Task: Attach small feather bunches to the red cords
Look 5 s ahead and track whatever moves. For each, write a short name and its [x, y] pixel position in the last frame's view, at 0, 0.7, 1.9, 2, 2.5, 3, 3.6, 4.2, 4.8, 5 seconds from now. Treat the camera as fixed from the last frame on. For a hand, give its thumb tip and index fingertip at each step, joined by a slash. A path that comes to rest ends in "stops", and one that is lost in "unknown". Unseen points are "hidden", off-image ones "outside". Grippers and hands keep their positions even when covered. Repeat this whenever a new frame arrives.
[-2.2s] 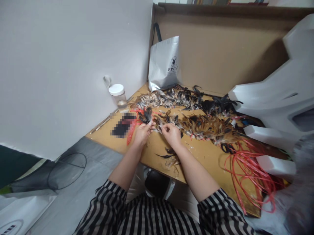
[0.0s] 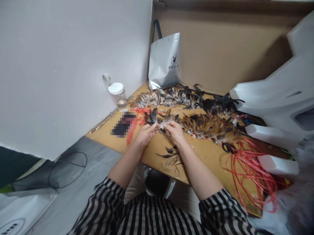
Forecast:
small bunch of dark and brown feathers: [152, 118] [158, 122] [142, 115] [147, 116] [150, 118] [152, 118] [159, 120] [158, 120] [159, 120] [154, 118]
left hand: [157, 125]/[158, 125] [161, 129]/[162, 132] [149, 121]/[149, 121] [153, 123]/[153, 122] [155, 124]/[155, 127] [155, 125]/[155, 128] [159, 128]/[161, 128] [159, 128]/[159, 131] [162, 130]/[162, 134] [157, 126]/[158, 129]

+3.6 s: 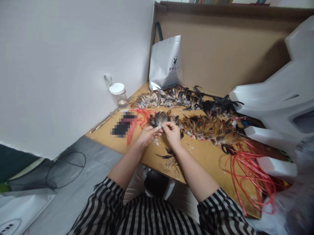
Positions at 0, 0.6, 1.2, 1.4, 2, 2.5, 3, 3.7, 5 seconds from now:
small bunch of dark and brown feathers: [159, 121] [159, 120] [160, 121] [155, 119] [145, 116] [157, 120] [157, 120] [156, 120] [150, 118]
small pale feather: [156, 141] [156, 141] [156, 141] [156, 141] [156, 138] [162, 122] hidden hidden hidden
left hand: [159, 128]/[161, 129] [159, 128]/[159, 131] [162, 130]/[162, 134] [157, 126]/[159, 130] [150, 122]/[152, 123] [158, 127]/[159, 129] [159, 128]/[161, 131] [159, 127]/[159, 129] [155, 124]/[156, 125]
right hand: [163, 125]/[163, 125] [161, 127]/[162, 126] [161, 126]/[162, 130] [162, 127]/[161, 127] [159, 140]/[159, 142] [162, 126]/[162, 127] [164, 125]/[162, 126] [163, 127]/[161, 127] [165, 127]/[167, 127]

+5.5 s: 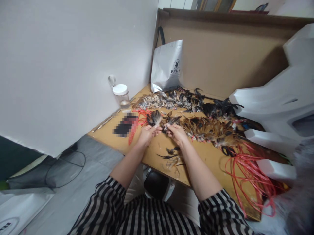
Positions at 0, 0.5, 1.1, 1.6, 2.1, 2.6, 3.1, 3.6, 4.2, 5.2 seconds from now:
small bunch of dark and brown feathers: [155, 119] [160, 122] [158, 121] [159, 121] [160, 121] [156, 120] [158, 120] [161, 122] [161, 123] [164, 124]
left hand: [158, 126]/[160, 128] [162, 130]/[164, 130] [160, 129]/[162, 129] [161, 128]/[163, 130] [162, 129]/[163, 130] [160, 128]/[161, 128] [160, 129]/[162, 129] [163, 131]/[164, 133] [164, 132]/[165, 133] [164, 134]/[164, 136]

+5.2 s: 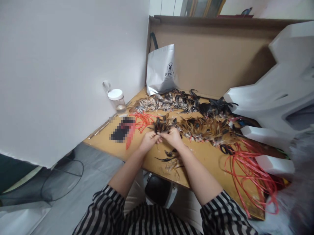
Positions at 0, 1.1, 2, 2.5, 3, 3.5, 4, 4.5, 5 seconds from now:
small bunch of dark and brown feathers: [161, 126] [151, 123] [153, 124] [143, 120] [139, 119] [142, 120] [152, 124] [156, 125] [155, 125]
left hand: [162, 136]/[162, 138] [155, 130]/[157, 130] [156, 131]/[157, 131] [149, 127]/[151, 126] [144, 125]/[145, 124] [147, 126]/[149, 125] [157, 130]/[157, 131] [158, 132]/[157, 134] [160, 132]/[159, 134]
right hand: [159, 134]/[162, 137] [158, 134]/[158, 127] [157, 134]/[157, 129] [162, 130]/[161, 129] [164, 137]/[164, 137] [162, 133]/[162, 133] [159, 130]/[159, 130] [159, 131]/[160, 131] [159, 129]/[161, 130]

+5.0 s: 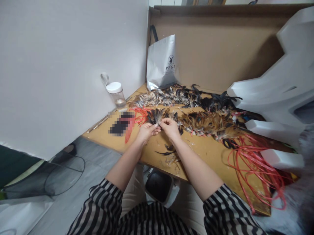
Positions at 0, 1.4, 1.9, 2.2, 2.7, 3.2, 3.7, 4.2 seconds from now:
small bunch of dark and brown feathers: [155, 117] [140, 113] [151, 116] [147, 114] [153, 116] [156, 117] stops
left hand: [159, 125]/[159, 127] [146, 118]/[148, 119] [156, 124]/[155, 125] [152, 121]/[152, 121] [156, 124]/[156, 123] [159, 125]/[161, 126] [161, 126]/[161, 130] [160, 126]/[160, 130]
right hand: [159, 122]/[161, 124] [156, 121]/[157, 122] [159, 124]/[160, 125] [166, 121]/[165, 119] [160, 123]/[159, 124] stops

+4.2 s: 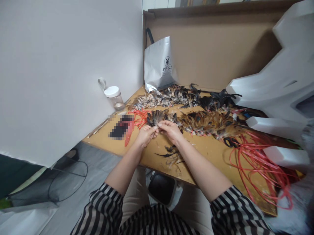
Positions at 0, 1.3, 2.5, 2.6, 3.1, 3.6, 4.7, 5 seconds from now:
small bunch of dark and brown feathers: [156, 119] [146, 117] [141, 116] [140, 116] [148, 118] [154, 120] [156, 121] [158, 122]
tan and white feather: hidden hidden [157, 130] [157, 129] [162, 120] [157, 119] hidden hidden
left hand: [158, 128]/[159, 132] [152, 123]/[154, 124] [148, 122]/[150, 122] [148, 121]/[150, 122] [155, 125]/[156, 125] [157, 128]/[160, 129] [161, 133]/[162, 133] [160, 133]/[161, 136]
right hand: [159, 125]/[160, 125] [166, 130]/[167, 131] [158, 135]/[158, 135] [159, 133]/[160, 135] [162, 123]/[163, 124] [159, 123]/[159, 124] [158, 130]/[162, 132] [157, 130]/[160, 131]

